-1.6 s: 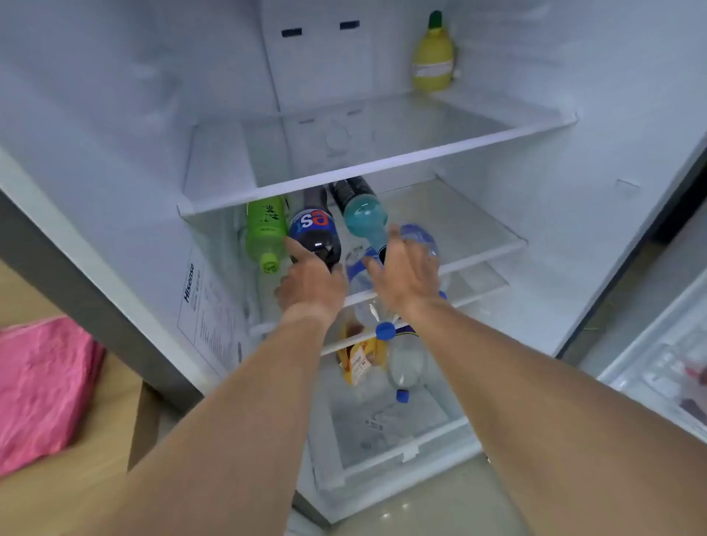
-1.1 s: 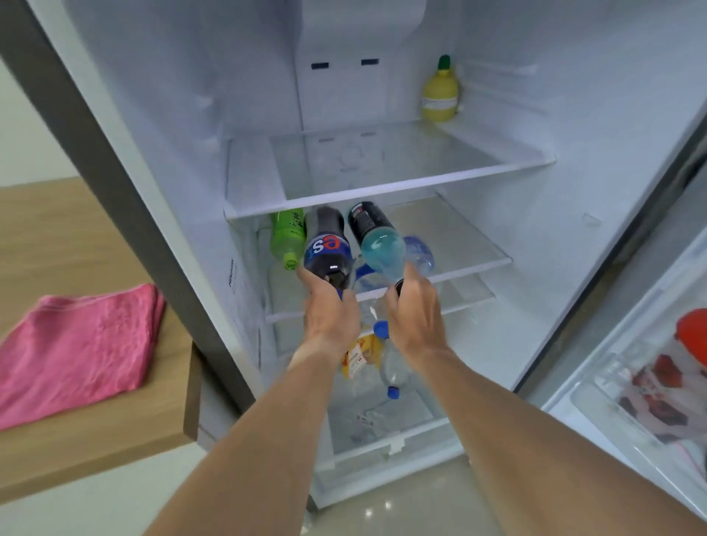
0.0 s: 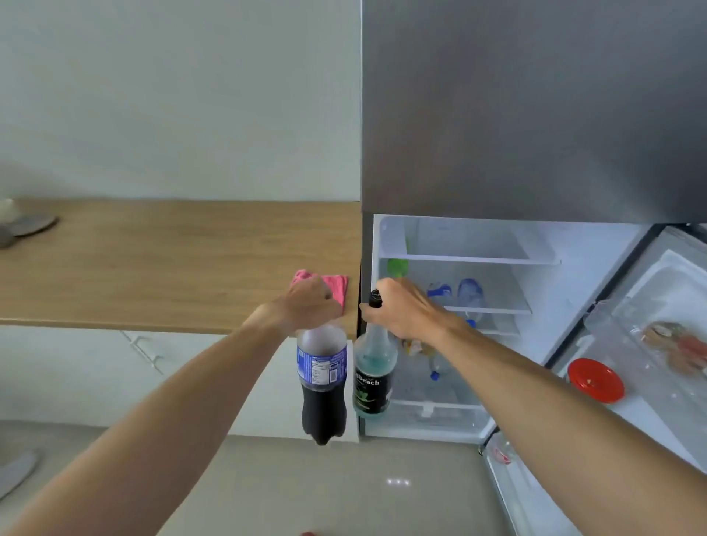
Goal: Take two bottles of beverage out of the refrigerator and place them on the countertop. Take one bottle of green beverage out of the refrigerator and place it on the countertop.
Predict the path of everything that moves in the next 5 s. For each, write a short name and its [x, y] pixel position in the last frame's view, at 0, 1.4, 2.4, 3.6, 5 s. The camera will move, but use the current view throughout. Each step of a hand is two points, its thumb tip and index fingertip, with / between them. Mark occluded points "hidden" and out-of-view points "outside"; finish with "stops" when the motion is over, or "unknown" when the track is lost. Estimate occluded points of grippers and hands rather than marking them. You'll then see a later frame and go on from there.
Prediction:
cola bottle with blue label: [323, 378] [254, 223] [253, 215] stops
teal drink bottle with black label: [374, 365] [286, 225] stops
green tea bottle: [398, 263] [398, 263] [398, 263] [401, 262] [283, 314]
left hand: [331, 312]/[320, 317] [255, 173]/[243, 173] [382, 323]/[378, 314] [399, 279]/[391, 266] [290, 265]/[277, 276]
right hand: [357, 307]/[384, 312] [264, 177]/[285, 172] [403, 315]/[427, 301] [422, 309]/[441, 294] [323, 328]/[342, 301]

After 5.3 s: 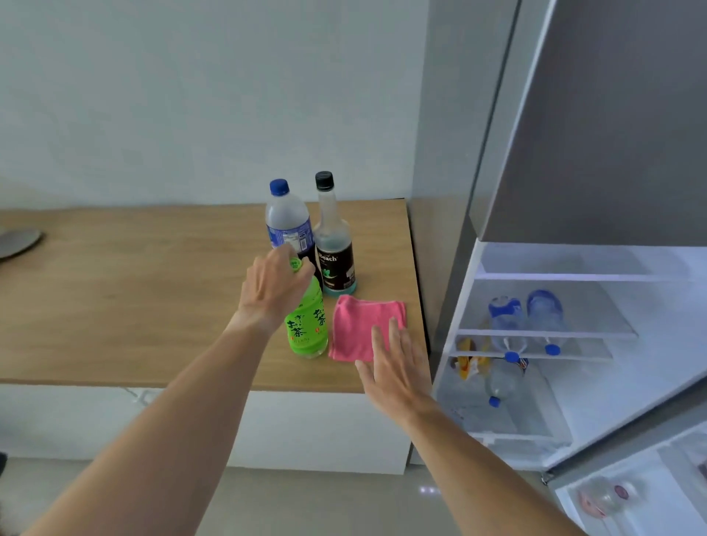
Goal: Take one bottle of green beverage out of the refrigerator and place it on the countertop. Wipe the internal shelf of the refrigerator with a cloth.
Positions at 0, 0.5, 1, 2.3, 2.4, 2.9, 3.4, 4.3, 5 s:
green tea bottle: [306, 315] [305, 284] [295, 284] hidden hidden hidden hidden hidden hidden
pink cloth: [366, 327] [368, 323] [368, 353] [535, 293] [506, 307] [503, 308] [520, 288] [559, 269] [573, 282]
left hand: [306, 260]/[294, 273] [303, 247]/[280, 229] [319, 372]/[338, 339] [521, 302]/[528, 299] [502, 317]/[504, 312] [525, 328]/[518, 306] [549, 299]/[523, 279] [581, 281]/[567, 263] [599, 291]/[587, 272]
right hand: [359, 354]/[378, 320] [338, 345]/[358, 314] [361, 378]/[367, 365] [547, 307]/[540, 296] [529, 328]/[520, 313] [533, 315]/[534, 312] [565, 306]/[578, 299] [590, 324]/[625, 323] [587, 323]/[623, 322]

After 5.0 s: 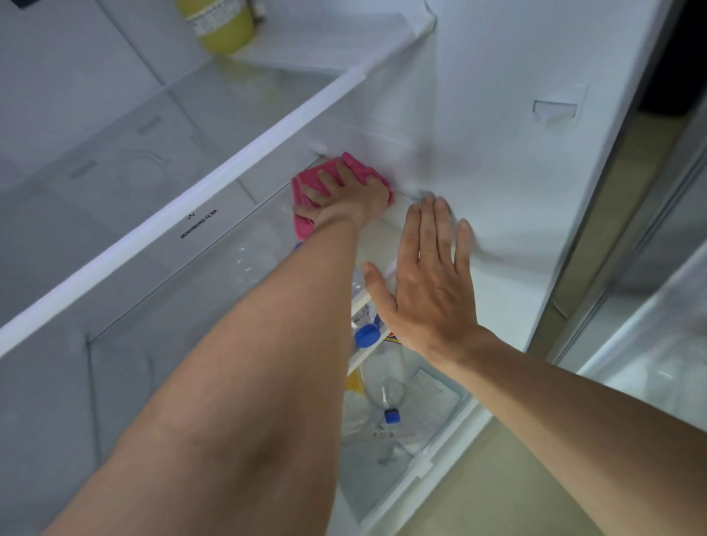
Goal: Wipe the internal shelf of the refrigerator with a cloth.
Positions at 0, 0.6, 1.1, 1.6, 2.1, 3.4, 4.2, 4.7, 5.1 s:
pink cloth: [340, 192] [366, 211] [325, 182] [340, 188] [367, 239] [323, 183] [297, 273] [145, 389] [228, 365]
left hand: [365, 181]/[337, 166] [407, 201]/[373, 178] [346, 172]/[322, 158] [367, 180]/[338, 164] [400, 244]/[378, 210] [352, 174]/[325, 159] [329, 272]/[316, 240] [181, 359]/[143, 347] [301, 355]/[235, 325]
right hand: [370, 257]/[420, 207] [382, 275]/[435, 215] [400, 273]/[434, 226] [384, 282]/[433, 223] [412, 306]/[439, 245] [359, 285]/[406, 232] [397, 320]/[432, 255] [357, 298]/[403, 243] [366, 296]/[410, 236]

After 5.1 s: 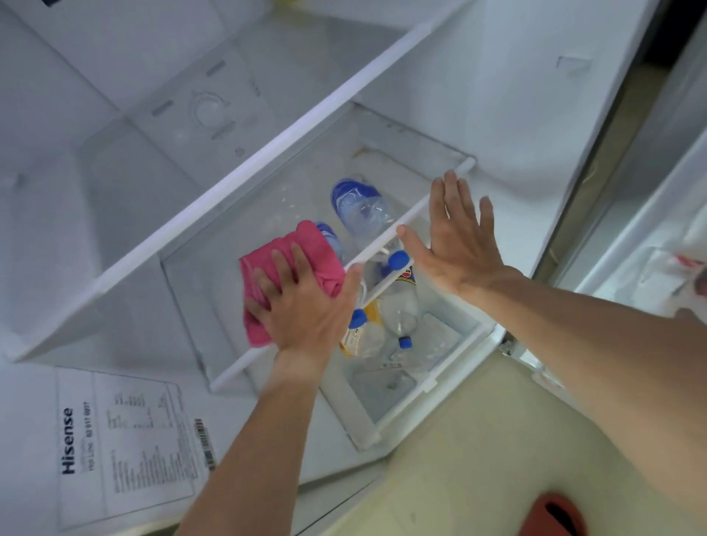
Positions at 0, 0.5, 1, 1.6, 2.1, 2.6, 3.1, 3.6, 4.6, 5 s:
pink cloth: [292, 276] [378, 242] [428, 226] [428, 220] [450, 218] [411, 201] [386, 176] [379, 170] [442, 230] [461, 251]
left hand: [350, 269]/[294, 248] [423, 258]/[392, 218] [398, 201]/[366, 174] [394, 180]/[373, 165] [377, 181]/[360, 159] [370, 166]/[349, 147] [367, 163]/[351, 143] [363, 162]/[350, 143] [369, 186]/[346, 170] [376, 216]/[356, 199]
right hand: [405, 225]/[442, 178] [433, 229]/[418, 244] [470, 203]/[463, 218] [462, 236]/[455, 199] [418, 233]/[433, 208] [385, 206]/[392, 190] [358, 188]/[357, 171] [357, 180]/[355, 176] [422, 240]/[421, 219] [493, 225]/[467, 228]

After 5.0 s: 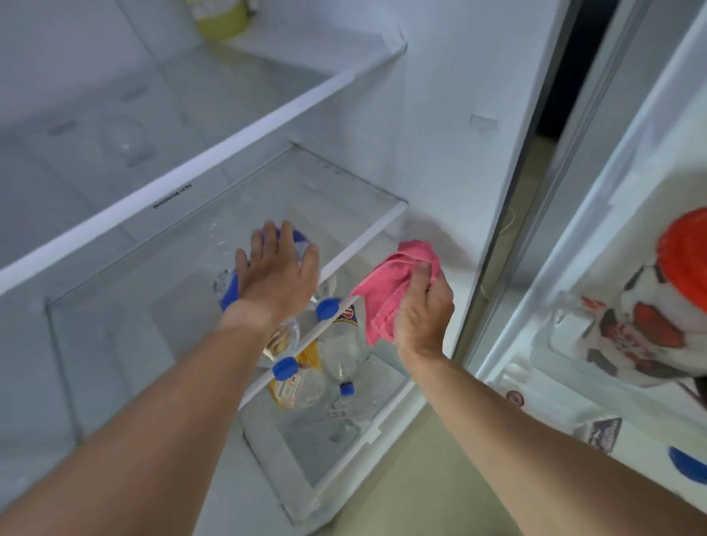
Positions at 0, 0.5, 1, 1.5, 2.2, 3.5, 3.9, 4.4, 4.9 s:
pink cloth: [394, 287] [356, 203] [318, 195] [394, 263] [367, 239] [328, 205] [312, 195] [300, 185] [322, 208]
left hand: [308, 250]/[289, 232] [275, 236]/[265, 213] [275, 233]/[261, 205] [281, 229]/[264, 207] [348, 237]/[333, 198] [264, 214]/[255, 200] [271, 210]/[253, 196] [274, 212]/[244, 190] [275, 213]/[245, 196]
right hand: [424, 262]/[400, 264] [314, 204]/[325, 177] [283, 197]/[283, 174] [414, 250]/[401, 236] [381, 205]/[360, 218] [293, 227]/[338, 176] [277, 212]/[307, 179] [265, 204]/[302, 157] [283, 225]/[325, 185]

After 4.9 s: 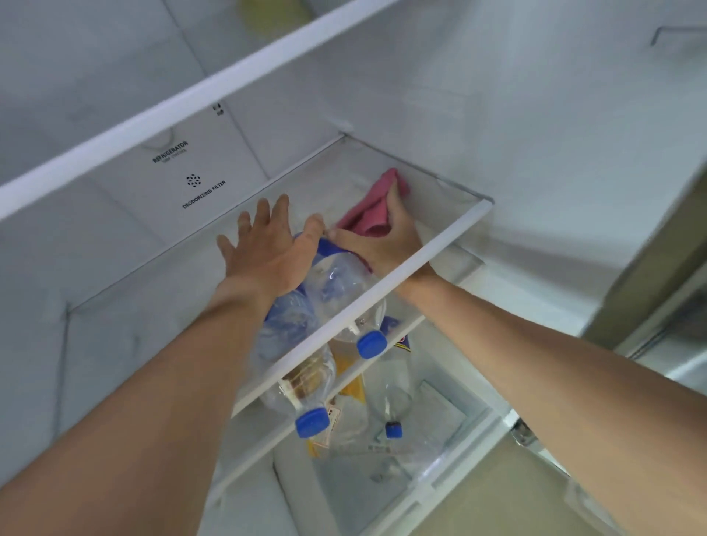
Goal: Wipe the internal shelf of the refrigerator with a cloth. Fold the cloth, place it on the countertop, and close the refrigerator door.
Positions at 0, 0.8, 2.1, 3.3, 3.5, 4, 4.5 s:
pink cloth: [373, 211] [521, 233] [297, 219] [315, 310] [285, 346] outside hidden
left hand: [315, 216]/[282, 195] [305, 323]/[285, 293] [275, 254]/[259, 216] [270, 401]/[253, 313] [218, 443]/[235, 360] unknown
right hand: [324, 232]/[379, 182] [467, 265]/[466, 184] [295, 238]/[297, 195] [313, 334]/[348, 250] [281, 447]/[298, 288] outside unknown

